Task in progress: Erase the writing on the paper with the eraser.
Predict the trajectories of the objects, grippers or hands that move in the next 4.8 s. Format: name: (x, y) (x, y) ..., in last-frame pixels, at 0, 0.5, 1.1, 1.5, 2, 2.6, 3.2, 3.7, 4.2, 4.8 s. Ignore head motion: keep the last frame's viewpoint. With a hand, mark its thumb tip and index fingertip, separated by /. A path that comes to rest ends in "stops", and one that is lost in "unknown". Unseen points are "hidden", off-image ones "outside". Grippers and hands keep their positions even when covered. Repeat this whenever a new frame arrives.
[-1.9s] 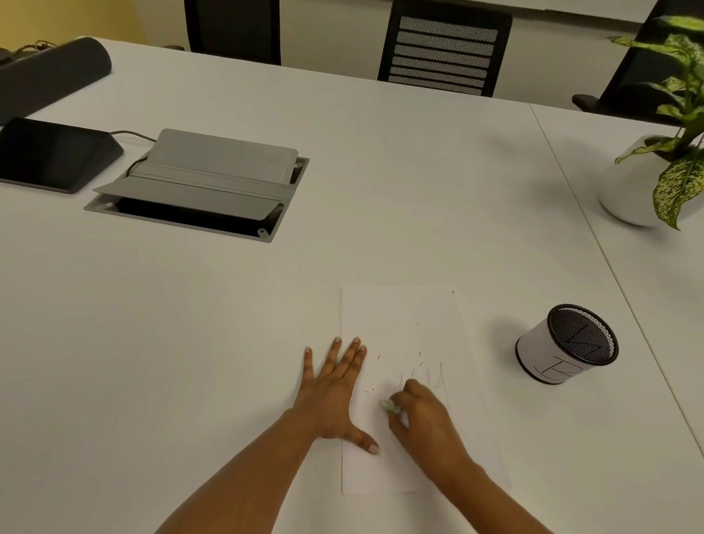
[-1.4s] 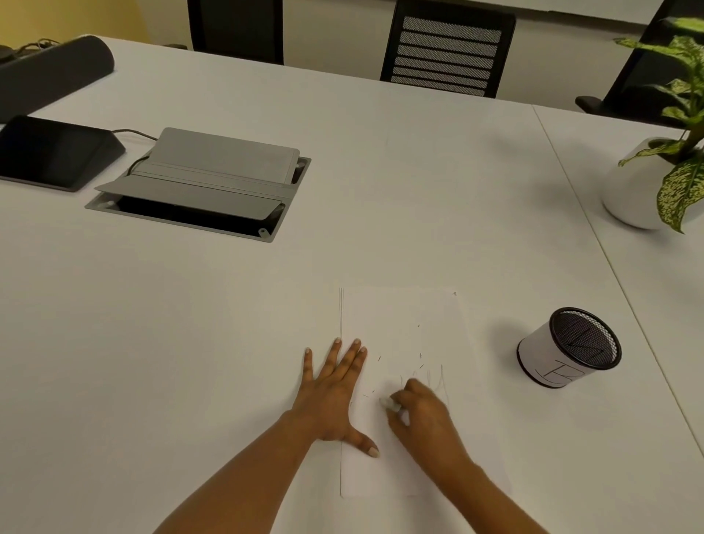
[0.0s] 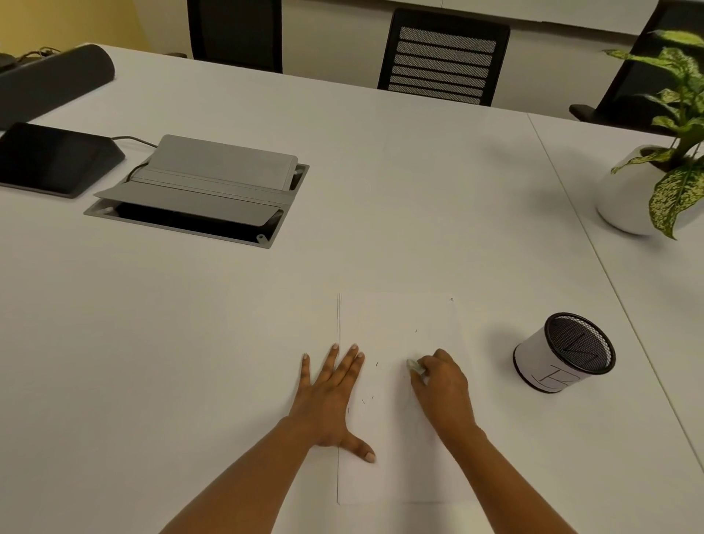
small white eraser: (416, 367) (429, 383) (389, 385) (391, 373) (391, 408) (386, 406) (393, 413) (405, 383) (410, 379) (403, 372)
left hand: (380, 460)/(361, 347) (394, 452)/(366, 343) (399, 453)/(374, 349) (398, 452)/(375, 350) (398, 453)/(374, 349) (396, 452)/(374, 350) (398, 452)/(374, 349) (406, 457)/(375, 349) (401, 451)/(374, 348) (408, 453)/(375, 348)
right hand: (413, 361)/(418, 376) (427, 385)/(430, 383) (390, 391)/(387, 387) (393, 384)/(391, 377) (390, 421)/(390, 412) (385, 432)/(389, 412) (395, 437)/(399, 421) (406, 407)/(409, 397) (409, 391)/(415, 387) (400, 382)/(406, 382)

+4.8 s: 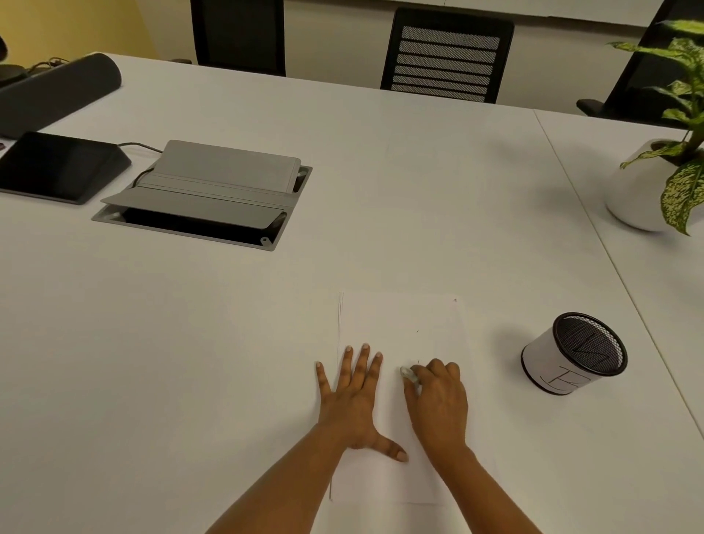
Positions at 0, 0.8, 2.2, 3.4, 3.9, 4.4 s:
small white eraser: (408, 374) (407, 409) (433, 384) (429, 372) (399, 395) (453, 366)
right hand: (405, 384)/(411, 384) (402, 421)/(410, 417) (436, 391)/(442, 398) (432, 379)/(438, 385) (402, 404)/(408, 406) (450, 360)/(452, 365)

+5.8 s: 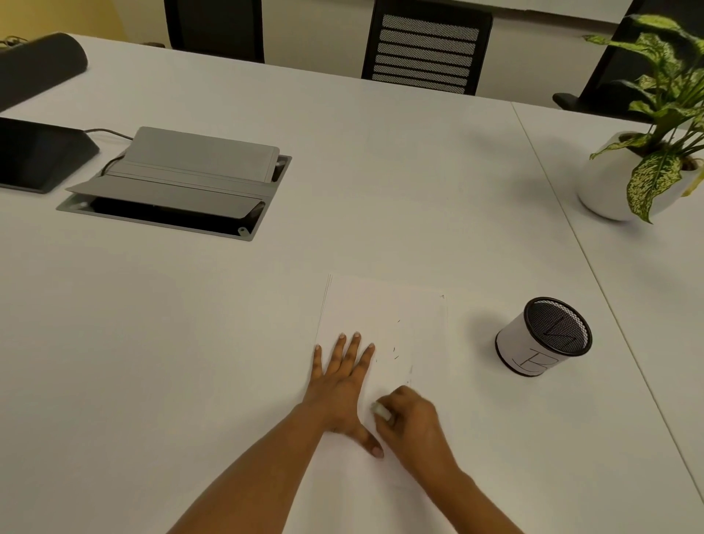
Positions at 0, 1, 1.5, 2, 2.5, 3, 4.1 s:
small white eraser: (382, 411) (380, 414) (387, 427) (377, 425) (425, 383) (420, 393) (420, 403)
right hand: (377, 409)/(375, 412) (374, 417)/(370, 416) (376, 431)/(380, 434) (365, 427)/(372, 433) (420, 388)/(419, 402) (416, 397)/(415, 402) (407, 417)/(408, 418)

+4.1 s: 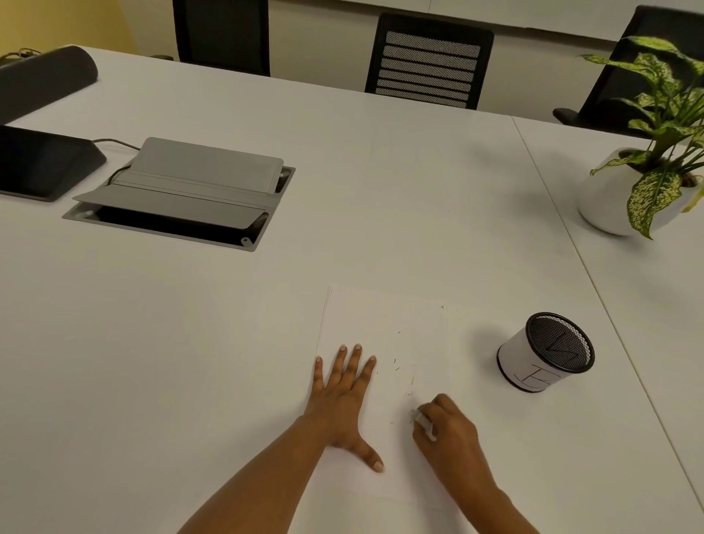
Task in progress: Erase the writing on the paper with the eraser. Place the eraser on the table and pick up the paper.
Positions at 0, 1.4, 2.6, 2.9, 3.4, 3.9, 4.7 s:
small white eraser: (421, 418) (403, 406) (409, 412) (427, 354) (430, 350) (412, 359) (406, 392)
left hand: (381, 465)/(372, 352) (382, 464)/(373, 353) (382, 463)/(373, 352) (383, 462)/(374, 352) (383, 462)/(374, 352) (387, 458)/(371, 349) (410, 376)/(397, 368)
right hand: (408, 433)/(409, 433) (401, 403)/(403, 411) (411, 410)/(415, 422) (428, 353)/(431, 372) (426, 349)/(430, 365) (412, 357)/(412, 359) (405, 383)/(392, 386)

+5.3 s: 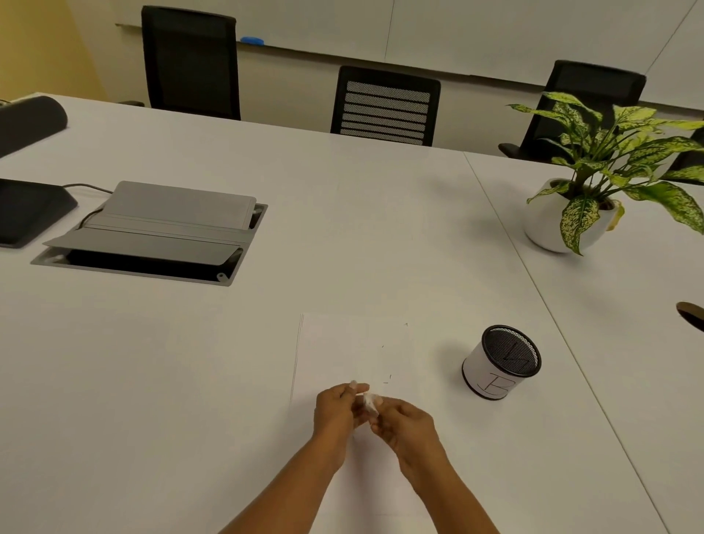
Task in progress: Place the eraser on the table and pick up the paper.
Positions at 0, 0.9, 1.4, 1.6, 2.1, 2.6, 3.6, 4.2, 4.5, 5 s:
small white eraser: (370, 403) (375, 406) (442, 387) (449, 391) (451, 392) (451, 392) (451, 392) (451, 392) hidden hidden
white paper sheets: (355, 406) (355, 406) (355, 406) (355, 406) (355, 406) (358, 407) (368, 423) (385, 462) (392, 483) outside
left hand: (355, 385)/(371, 389) (371, 394)/(377, 388) (343, 384)/(346, 400) (342, 390)/(346, 403) (310, 391)/(290, 374) (309, 388)/(280, 382) (303, 397)/(303, 387) (304, 433)/(313, 421) (301, 456)/(311, 441) (297, 515)/(309, 497)
right hand: (372, 398)/(367, 398) (375, 409)/(374, 408) (441, 382)/(444, 382) (451, 387)/(457, 389) (404, 406)/(423, 388) (407, 405)/(427, 401) (418, 416)/(427, 407) (448, 449)/(443, 438) (460, 475)/(455, 467) outside

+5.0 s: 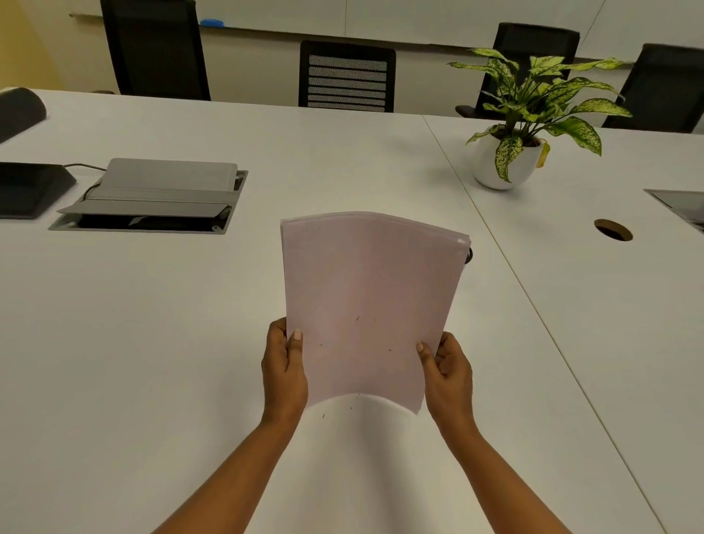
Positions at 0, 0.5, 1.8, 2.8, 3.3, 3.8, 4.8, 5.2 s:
white paper sheets: (366, 313) (362, 317) (363, 302) (366, 301) (366, 293) (361, 293) (351, 299) (353, 284)
left hand: (295, 329)/(302, 320) (289, 335)/(297, 326) (301, 325)/(303, 306) (305, 324)/(306, 305) (308, 338)/(310, 327) (298, 334)/(301, 320) (315, 281)/(317, 275) (312, 271)/(314, 265)
right hand: (421, 341)/(417, 338) (415, 346)/(414, 334) (420, 341)/(416, 336) (421, 343)/(412, 333) (418, 362)/(409, 360) (403, 332)/(405, 325) (403, 233)/(375, 238) (366, 337)/(355, 355)

